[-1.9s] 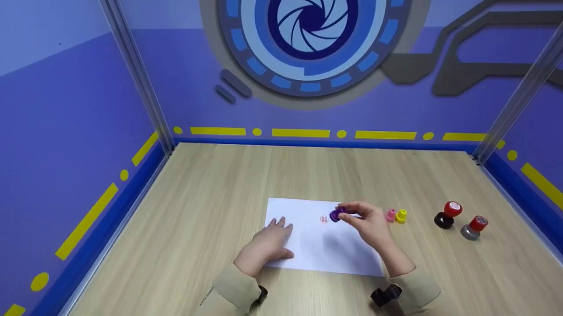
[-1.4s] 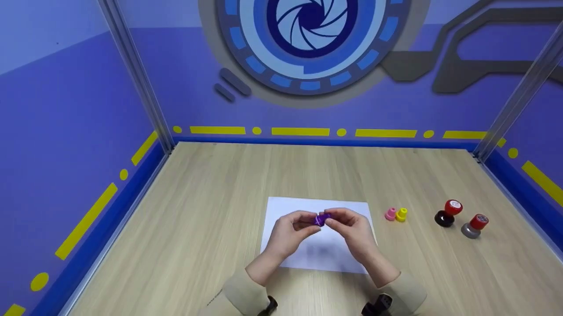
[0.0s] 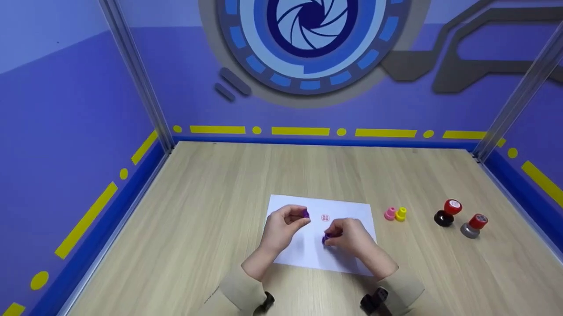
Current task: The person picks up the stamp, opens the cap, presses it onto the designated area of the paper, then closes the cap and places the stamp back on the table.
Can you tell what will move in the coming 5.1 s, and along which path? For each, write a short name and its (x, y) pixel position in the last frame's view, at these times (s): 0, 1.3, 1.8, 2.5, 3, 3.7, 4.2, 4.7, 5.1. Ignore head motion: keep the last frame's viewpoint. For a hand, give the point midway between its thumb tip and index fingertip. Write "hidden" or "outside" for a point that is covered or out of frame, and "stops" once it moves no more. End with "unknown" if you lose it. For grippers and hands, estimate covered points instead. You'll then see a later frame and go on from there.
small purple stamp: (326, 238) (327, 238) (331, 216) (324, 220) (324, 222) (390, 205) (448, 235) (448, 236) (452, 231)
purple stamp cap: (305, 213) (305, 213) (306, 215) (315, 221) (316, 223) (385, 208) (446, 237) stops
left hand: (312, 217) (311, 217) (314, 219) (320, 225) (321, 226) (295, 242) (296, 243) unknown
right hand: (327, 241) (327, 242) (332, 220) (325, 222) (324, 224) (391, 208) (447, 236) (452, 238) (453, 223)

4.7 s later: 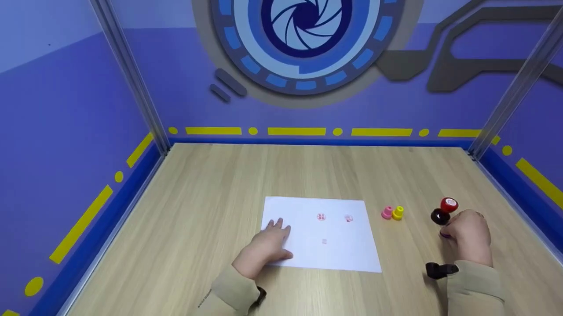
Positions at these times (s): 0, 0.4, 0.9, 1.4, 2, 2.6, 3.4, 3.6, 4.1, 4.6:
small yellow stamp: (398, 212) (398, 212) (398, 212) (398, 211) (395, 191) (329, 216) (333, 221) (337, 227) (341, 238) (340, 238)
yellow stamp cap: (397, 216) (397, 216) (397, 216) (397, 216) (390, 195) (322, 220) (308, 219) stops
right hand: (448, 236) (449, 221) (402, 203) (398, 210) (395, 189) (330, 216) (334, 224) (338, 230) (343, 241) (342, 243)

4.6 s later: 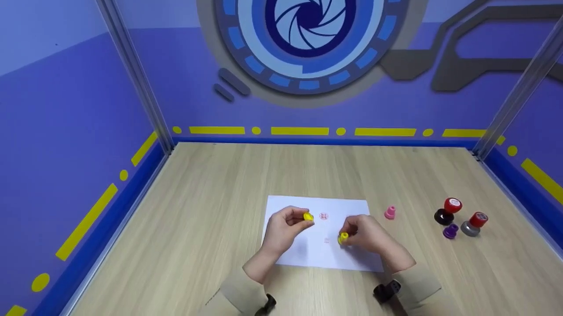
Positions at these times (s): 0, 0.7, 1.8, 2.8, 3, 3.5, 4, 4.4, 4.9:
small yellow stamp: (343, 238) (343, 238) (349, 213) (326, 224) (326, 223) (347, 215) (441, 217) (477, 234) (465, 239)
yellow stamp cap: (308, 217) (307, 217) (307, 216) (318, 226) (318, 225) (340, 217) (432, 219) (470, 236) (461, 243)
left hand: (315, 220) (314, 220) (315, 220) (324, 230) (324, 230) (307, 232) (300, 245) stops
right hand: (344, 243) (345, 242) (348, 218) (325, 227) (326, 226) (350, 217) (439, 216) (478, 234) (464, 241)

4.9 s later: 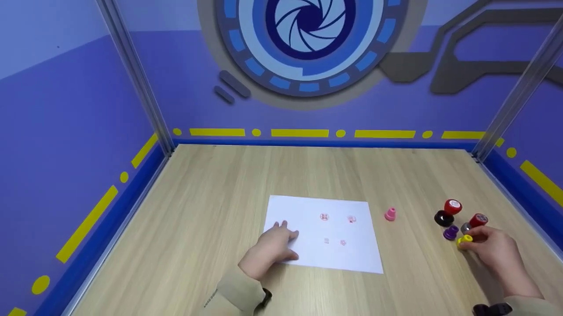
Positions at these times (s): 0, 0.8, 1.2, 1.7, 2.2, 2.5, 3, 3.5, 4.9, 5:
small pink stamp: (391, 213) (391, 213) (391, 213) (390, 212) (389, 209) (379, 206) (354, 211) (334, 226) (359, 233) (359, 235)
pink stamp cap: (390, 218) (390, 218) (390, 218) (388, 217) (385, 213) (374, 209) (350, 216) (327, 229) (316, 223) (316, 223)
right hand: (464, 242) (423, 216) (398, 210) (389, 209) (391, 207) (381, 204) (357, 212) (337, 227) (358, 234) (358, 238)

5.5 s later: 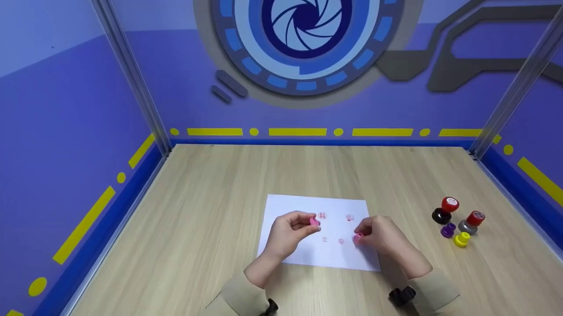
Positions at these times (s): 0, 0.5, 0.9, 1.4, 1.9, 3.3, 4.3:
small pink stamp: (358, 238) (358, 237) (358, 237) (359, 238) (358, 230) (332, 231) (390, 213)
pink stamp cap: (314, 222) (313, 220) (310, 219) (309, 218) (309, 218) (324, 231) (382, 217)
left hand: (321, 226) (319, 224) (317, 223) (315, 221) (316, 221) (331, 235) (290, 240)
right hand: (360, 241) (360, 241) (361, 241) (360, 242) (358, 233) (331, 234) (392, 214)

